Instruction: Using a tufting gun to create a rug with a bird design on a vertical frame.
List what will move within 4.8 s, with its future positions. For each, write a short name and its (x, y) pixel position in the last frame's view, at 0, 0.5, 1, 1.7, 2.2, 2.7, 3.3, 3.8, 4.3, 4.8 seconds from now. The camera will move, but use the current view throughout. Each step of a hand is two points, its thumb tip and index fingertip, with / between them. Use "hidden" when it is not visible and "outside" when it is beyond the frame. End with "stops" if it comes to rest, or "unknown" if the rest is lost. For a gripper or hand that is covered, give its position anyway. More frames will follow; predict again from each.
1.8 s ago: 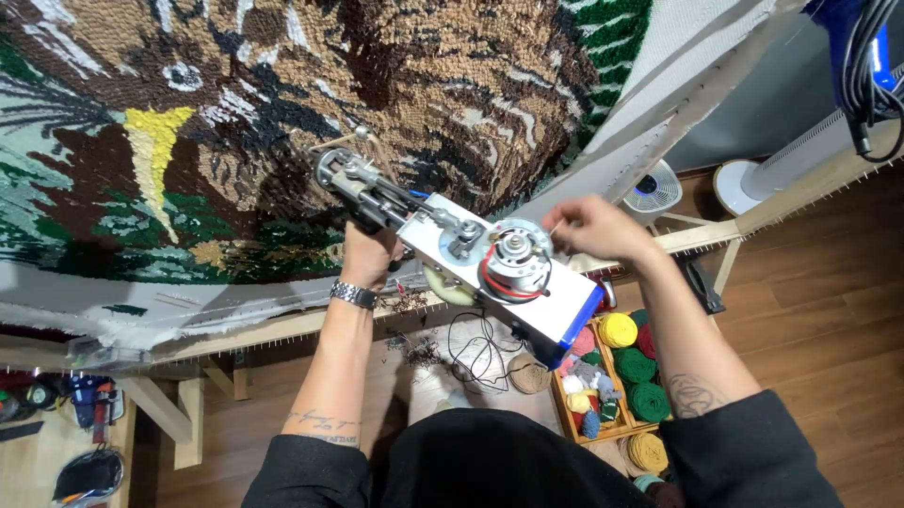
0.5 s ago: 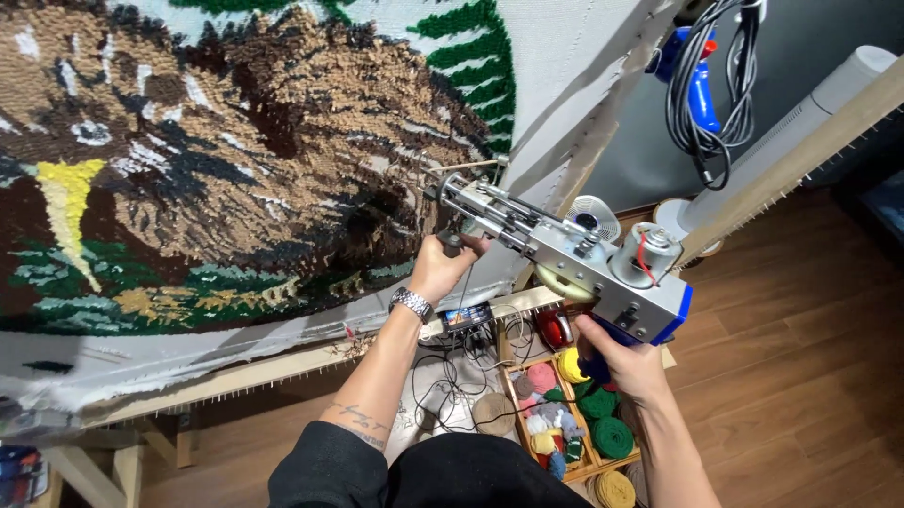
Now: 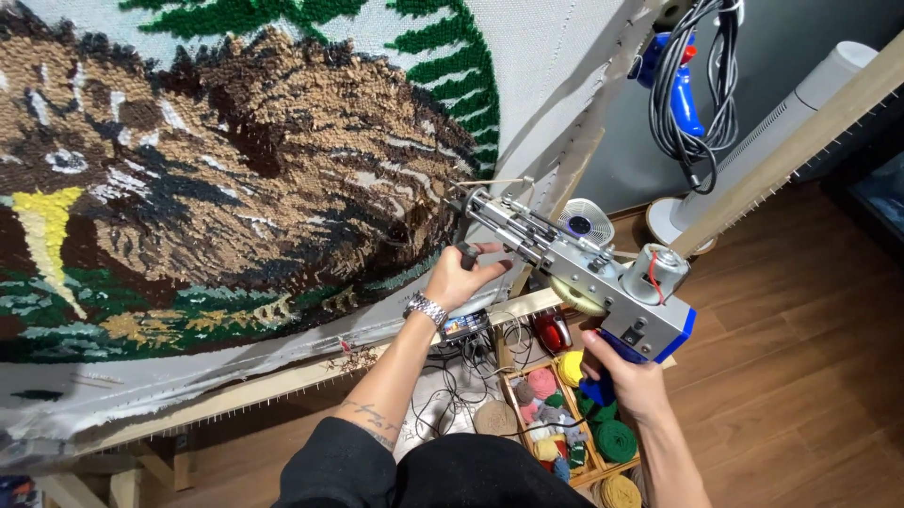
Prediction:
silver and blue tufting gun with red wire: (590, 279) (579, 289) (574, 284) (547, 269) (543, 264) (546, 259) (568, 261) (605, 275) (587, 278) (575, 270)
left hand: (506, 265)/(499, 253) (502, 259)/(494, 254) (499, 255)/(491, 252) (483, 236)/(476, 243) (479, 227)/(464, 237) (481, 220)/(464, 236) (509, 238)/(497, 221) (532, 253)/(529, 259) (517, 271)/(506, 283) (515, 263)/(513, 252)
right hand: (585, 335)/(594, 340) (569, 346)/(578, 337) (563, 340)/(567, 329) (536, 318)/(549, 297) (531, 313)/(544, 296) (533, 310)/(542, 298) (560, 314)/(572, 297) (598, 336)/(613, 321) (584, 333)/(597, 320) (572, 318)/(591, 302)

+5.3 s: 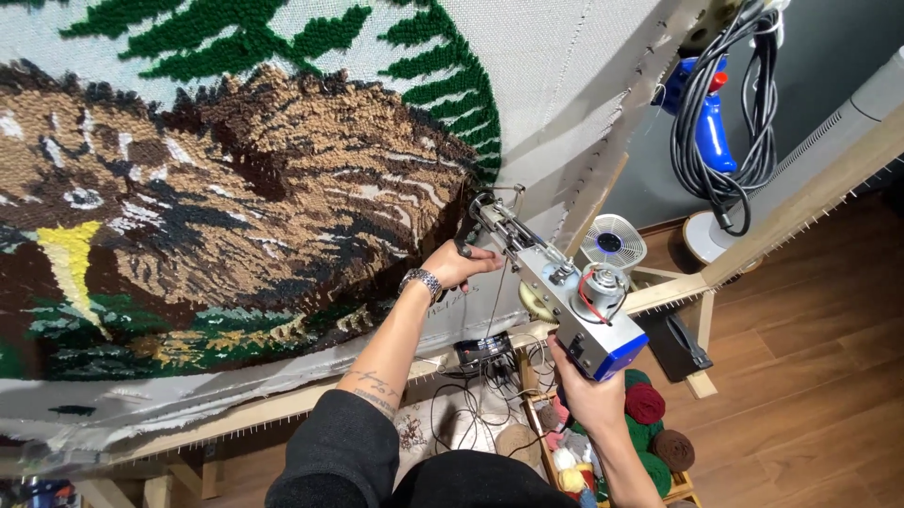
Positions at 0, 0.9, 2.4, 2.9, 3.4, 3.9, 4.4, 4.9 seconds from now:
silver and blue tufting gun with red wire: (568, 291) (576, 289) (589, 309) (570, 290) (575, 286) (594, 295) (631, 315) (637, 323)
left hand: (500, 263)/(499, 260) (506, 262)/(509, 255) (525, 295)/(527, 283) (512, 268)/(501, 277) (514, 257)/(508, 264) (520, 276)/(518, 253) (546, 293)/(545, 270) (565, 293)/(557, 293)
right hand: (553, 346)/(563, 328) (562, 347)/(575, 338) (580, 366)/(596, 354) (556, 346)/(578, 323) (563, 338)/(580, 322) (587, 354)/(601, 338) (626, 387)/(633, 391) (633, 396)/(642, 390)

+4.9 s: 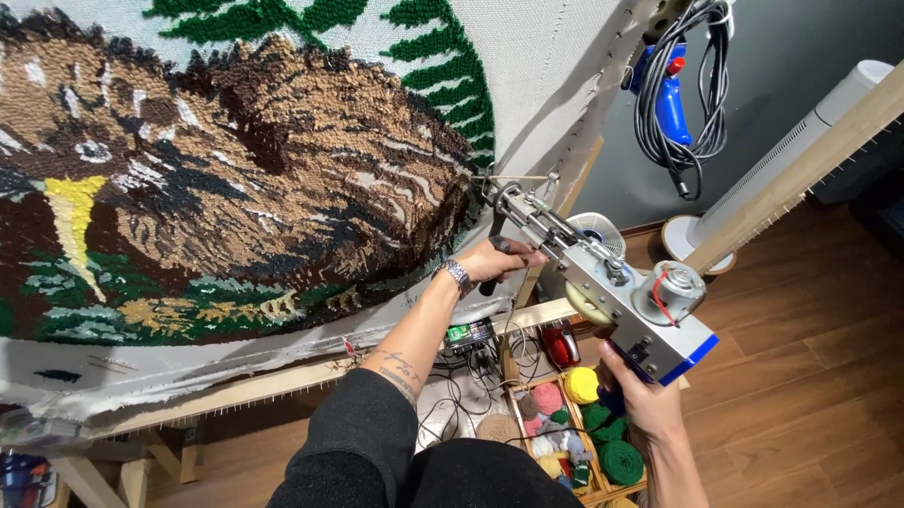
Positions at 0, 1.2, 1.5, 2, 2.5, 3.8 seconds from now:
silver and blue tufting gun with red wire: (607, 288) (577, 284) (571, 275) (546, 267) (548, 263) (600, 280)
left hand: (544, 260)/(538, 264) (509, 286)/(507, 287) (510, 273)/(507, 270) (488, 242)/(486, 245) (490, 231)/(475, 227) (500, 253)/(510, 255)
right hand: (601, 351)/(610, 348) (569, 338)/(576, 341) (561, 327)/(568, 329) (532, 311)/(546, 306) (532, 308)/(537, 323) (621, 362)/(618, 344)

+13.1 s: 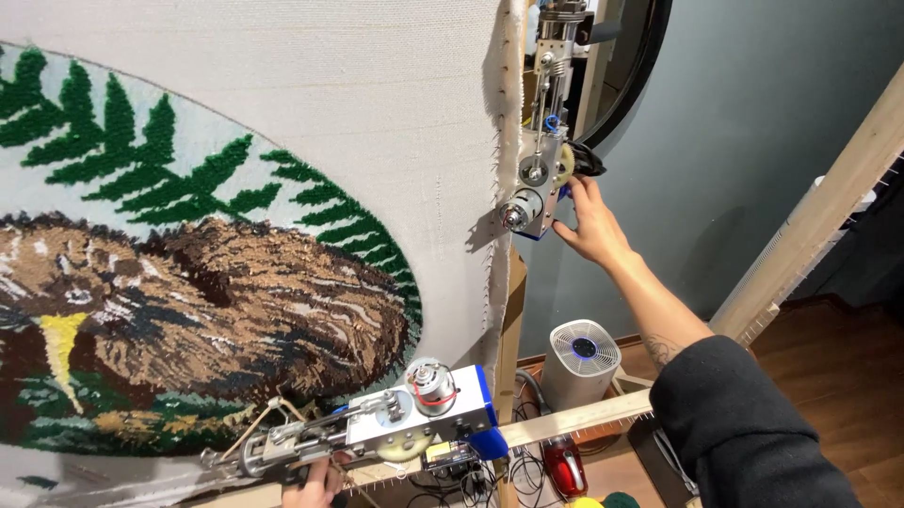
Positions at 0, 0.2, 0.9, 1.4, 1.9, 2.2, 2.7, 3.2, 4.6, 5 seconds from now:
silver and blue tufting gun with red wire: (388, 423) (397, 424) (458, 402) (523, 419) (563, 444) (563, 457) (497, 437) (504, 434) (487, 431) (487, 425)
blue-handled tufting gun with coiled cable: (548, 152) (548, 161) (542, 192) stops
left hand: (323, 446)/(346, 468) (334, 447)/(328, 467) (385, 411)/(393, 419) (434, 406)/(438, 406) (407, 394)/(437, 360) (383, 321)/(404, 293) (389, 374)/(414, 350) (446, 415)/(450, 411) (439, 417)/(444, 409) (432, 403)/(443, 391)
right hand: (554, 224)/(565, 176) (564, 236)/(576, 185) (581, 471)/(527, 402) (534, 483)/(544, 490) outside outside (481, 507)/outside (486, 507)/(500, 499) (462, 491)/outside (467, 493)/(475, 495)

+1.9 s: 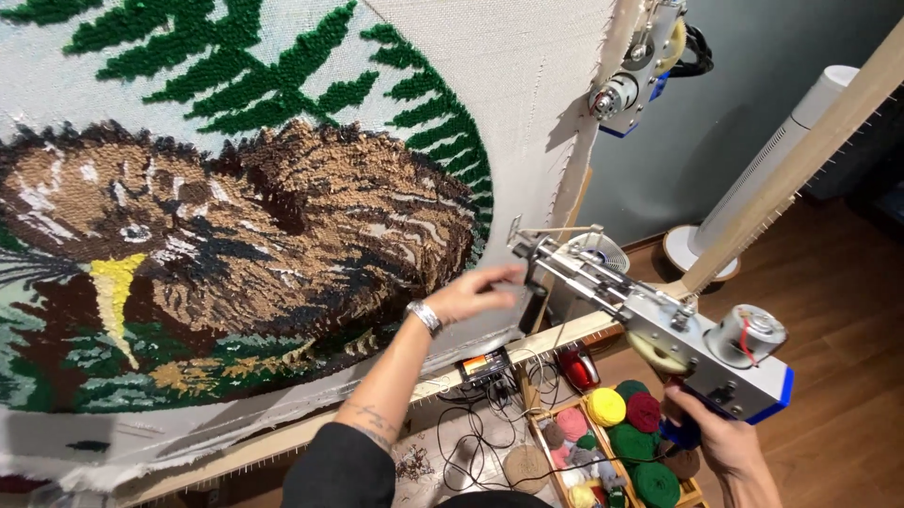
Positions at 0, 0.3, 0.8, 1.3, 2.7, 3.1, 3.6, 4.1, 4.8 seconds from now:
silver and blue tufting gun with red wire: (664, 327) (662, 340) (606, 328) (604, 326) (592, 325) (589, 320) (568, 331) (561, 325) (533, 305)
left hand: (516, 299)/(524, 267) (467, 233)/(482, 204) (480, 286)/(496, 261) (533, 320)/(532, 316) (527, 322)/(526, 315) (524, 309)/(520, 299) (497, 293)/(498, 307) (492, 288)/(489, 299) (470, 266)/(465, 282)
right hand: (669, 390)/(677, 389) (660, 400)/(680, 397) (602, 389)/(612, 402) (605, 389)/(614, 381) (587, 377)/(595, 397) (588, 379)/(595, 380) (563, 391)/(573, 384) (554, 381)/(561, 369) (524, 358)/(541, 338)

